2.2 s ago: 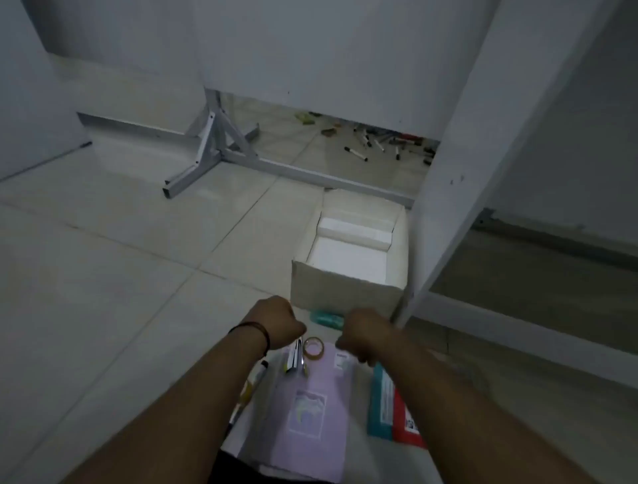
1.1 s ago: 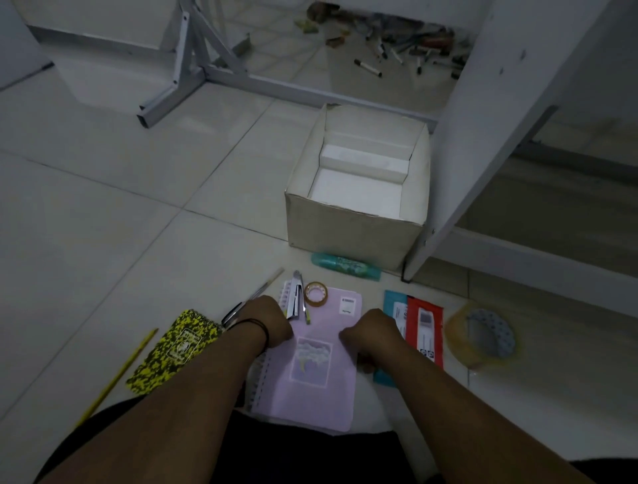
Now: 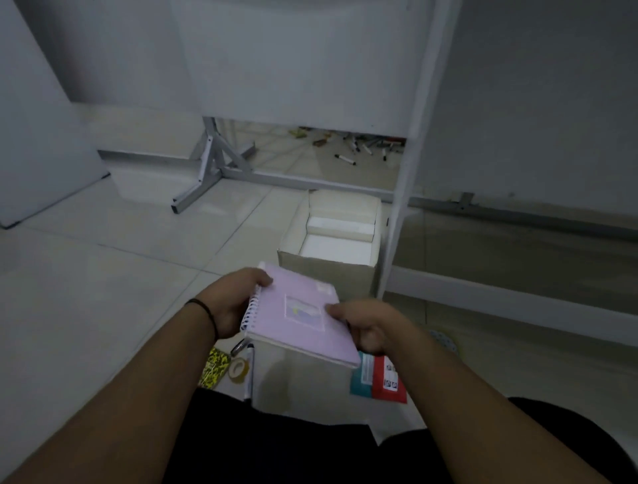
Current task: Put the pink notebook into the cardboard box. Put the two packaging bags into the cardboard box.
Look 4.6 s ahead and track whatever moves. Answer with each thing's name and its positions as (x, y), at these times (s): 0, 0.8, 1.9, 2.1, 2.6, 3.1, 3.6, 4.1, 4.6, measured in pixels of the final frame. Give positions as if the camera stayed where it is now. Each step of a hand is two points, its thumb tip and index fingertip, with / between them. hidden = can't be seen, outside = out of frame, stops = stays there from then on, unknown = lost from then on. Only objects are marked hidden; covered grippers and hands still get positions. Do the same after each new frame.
pink spiral notebook: (302, 313) (329, 171) (329, 206) (332, 210) (334, 213) (341, 214) stops
red and teal packaging bags: (380, 378) (380, 378) (380, 378) (380, 378) (380, 378) (380, 378) (380, 378) (380, 378) (380, 363)
left hand: (272, 284)/(283, 289) (298, 176)/(306, 169) (315, 189)/(320, 186) (316, 196)/(322, 192) (331, 239)/(334, 227) (331, 234)/(333, 223) (324, 209)/(321, 212) (367, 283)/(362, 296) (384, 346)/(369, 348)
right hand: (325, 310)/(323, 320) (352, 183)/(352, 175) (350, 200)/(340, 194) (350, 205)/(341, 201) (353, 207)/(354, 190) (345, 231)/(348, 222) (336, 222)/(332, 216) (412, 299)/(413, 308) (444, 305)/(439, 312)

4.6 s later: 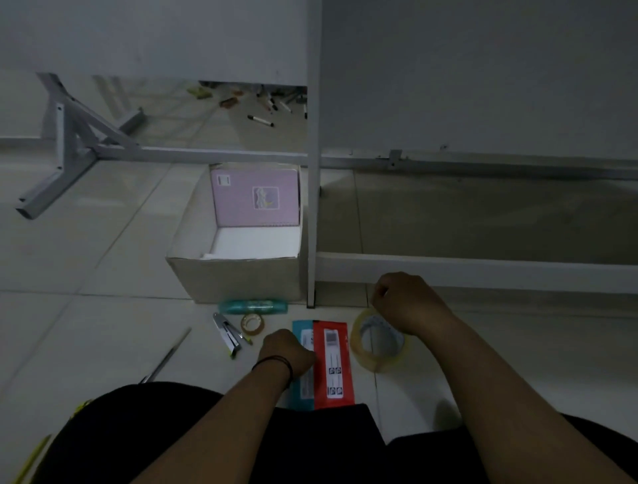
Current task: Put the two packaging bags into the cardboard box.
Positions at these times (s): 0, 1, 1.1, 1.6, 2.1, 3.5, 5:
red and teal packaging bags: (322, 364) (268, 318) (237, 295) (207, 185) (238, 212) (267, 238) (250, 239)
left hand: (320, 352)/(305, 357) (267, 312)/(278, 303) (226, 298)/(240, 277) (188, 176)/(185, 167) (230, 194)/(236, 187) (253, 240)/(261, 229) (261, 292)/(263, 263)
right hand: (380, 294)/(376, 302) (357, 300)/(355, 311) (345, 294)/(343, 305) (250, 258)/(249, 249) (238, 248)/(260, 272) (245, 238)/(259, 243) (315, 304)/(321, 316)

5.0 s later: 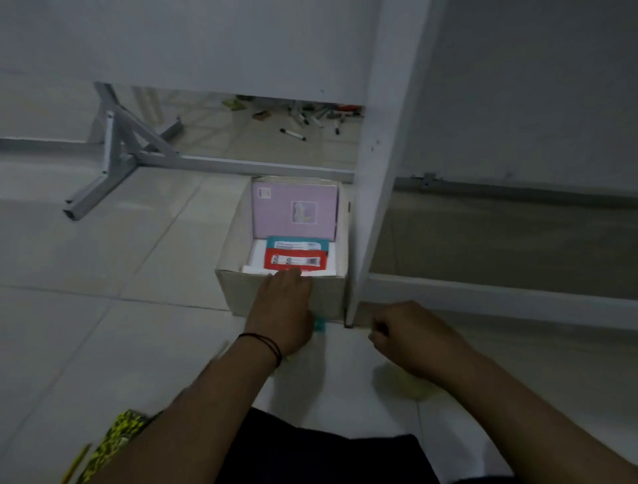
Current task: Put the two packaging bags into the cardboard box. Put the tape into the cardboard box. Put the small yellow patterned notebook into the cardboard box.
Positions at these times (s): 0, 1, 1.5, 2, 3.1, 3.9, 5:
large clear tape roll: (413, 381) (377, 362) (294, 242) (298, 265) (304, 270) hidden (306, 266)
small yellow patterned notebook: (116, 441) (116, 441) (116, 441) (116, 441) (116, 441) (116, 441) (119, 457)
left hand: (310, 311)/(313, 280) (273, 301)/(268, 280) (263, 270)/(263, 277) (261, 264)/(263, 283) (260, 266)/(262, 284) (147, 307)/(150, 309) (122, 446)/(105, 438)
right hand: (372, 328)/(378, 341) (366, 352)/(377, 355) (292, 217)/(289, 228) (289, 271)/(296, 259) (296, 280)/(299, 274) (250, 282)/(254, 281) (211, 330)/(215, 327)

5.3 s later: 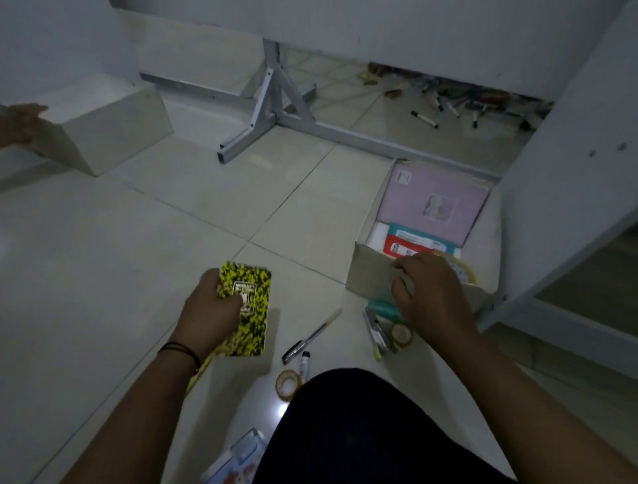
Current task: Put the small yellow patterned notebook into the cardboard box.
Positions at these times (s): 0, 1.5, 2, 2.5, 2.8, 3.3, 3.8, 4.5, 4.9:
large clear tape roll: (454, 268) (454, 268) (454, 268) (454, 268) (454, 268) (454, 268) (454, 268) (435, 266) (435, 265)
small yellow patterned notebook: (242, 308) (383, 257) (386, 257) (397, 239) (391, 239) (391, 262) (391, 264) (390, 251) (391, 252)
left hand: (240, 294)/(239, 279) (390, 240)/(381, 230) (399, 249)/(391, 227) (416, 210)/(417, 215) (417, 212)/(409, 221) (386, 261)/(384, 240) (395, 268)/(406, 239) (412, 225)/(415, 221) (418, 220)/(425, 222)
right hand: (397, 277)/(396, 268) (447, 256)/(446, 268) (447, 258)/(447, 273) (448, 261)/(448, 277) (448, 259)/(447, 277) (450, 256)/(445, 276) (447, 260)/(445, 280) (447, 242)/(442, 253) (452, 239)/(445, 249)

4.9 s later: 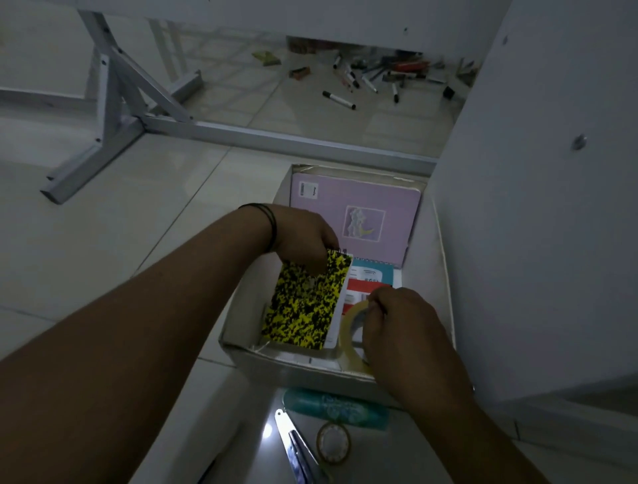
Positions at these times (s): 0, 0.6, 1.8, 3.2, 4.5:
large clear tape roll: (359, 336) (358, 335) (357, 332) (359, 333) (361, 363)
small yellow patterned notebook: (307, 300) (319, 293) (326, 319) (316, 321) (300, 303)
left hand: (325, 266)/(339, 261) (304, 283)/(324, 265) (313, 336)/(315, 313) (306, 342)/(322, 277) (213, 308)/(213, 313)
right hand: (375, 294)/(369, 306) (382, 292)/(375, 309) (359, 309)/(362, 290) (365, 308)/(367, 296) (365, 310)/(356, 286)

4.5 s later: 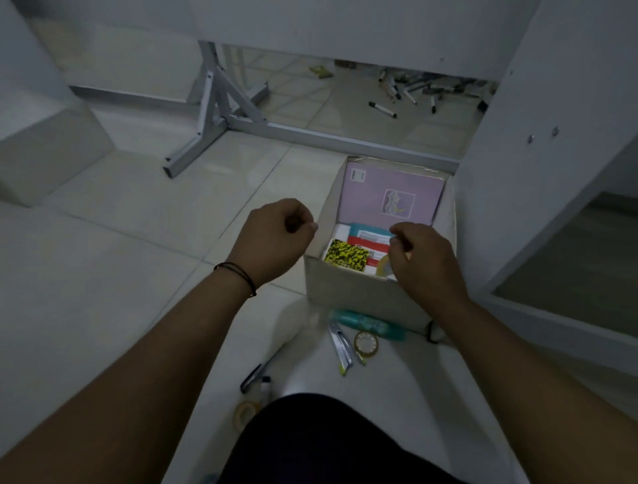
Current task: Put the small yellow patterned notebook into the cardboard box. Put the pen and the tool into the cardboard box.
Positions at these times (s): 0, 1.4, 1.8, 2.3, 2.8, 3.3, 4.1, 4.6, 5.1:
yellow pencil: hidden (168, 351) (232, 357) (263, 336) (188, 338) (159, 346) (275, 229) (335, 175) (359, 211)
clear pen with black cap: (265, 366) (268, 364) (273, 336) (341, 332) (268, 372) (225, 397) (355, 255) (416, 195) (405, 214)
white marker with black cap: (265, 390) (265, 390) (265, 390) (272, 389) (204, 360) (180, 364) (281, 265) (340, 189) (361, 217)
small tape roll: (246, 415) (246, 415) (246, 415) (246, 415) (246, 415) (238, 422) (352, 294) (409, 220) (407, 235)
left hand: (313, 220)/(311, 225) (174, 350)/(172, 347) (242, 361)/(235, 376) (270, 345)/(260, 363) (203, 326)/(206, 334) (178, 338)/(181, 343) (291, 236)/(292, 241) (346, 175)/(354, 184) (362, 215)/(361, 222)
right hand: (396, 237)/(391, 226) (280, 357)/(265, 345) (295, 333)/(294, 338) (348, 347)/(359, 354) (269, 388)/(266, 380) (230, 421)/(243, 402) (353, 278)/(367, 302) (418, 206)/(413, 208) (409, 227)/(417, 225)

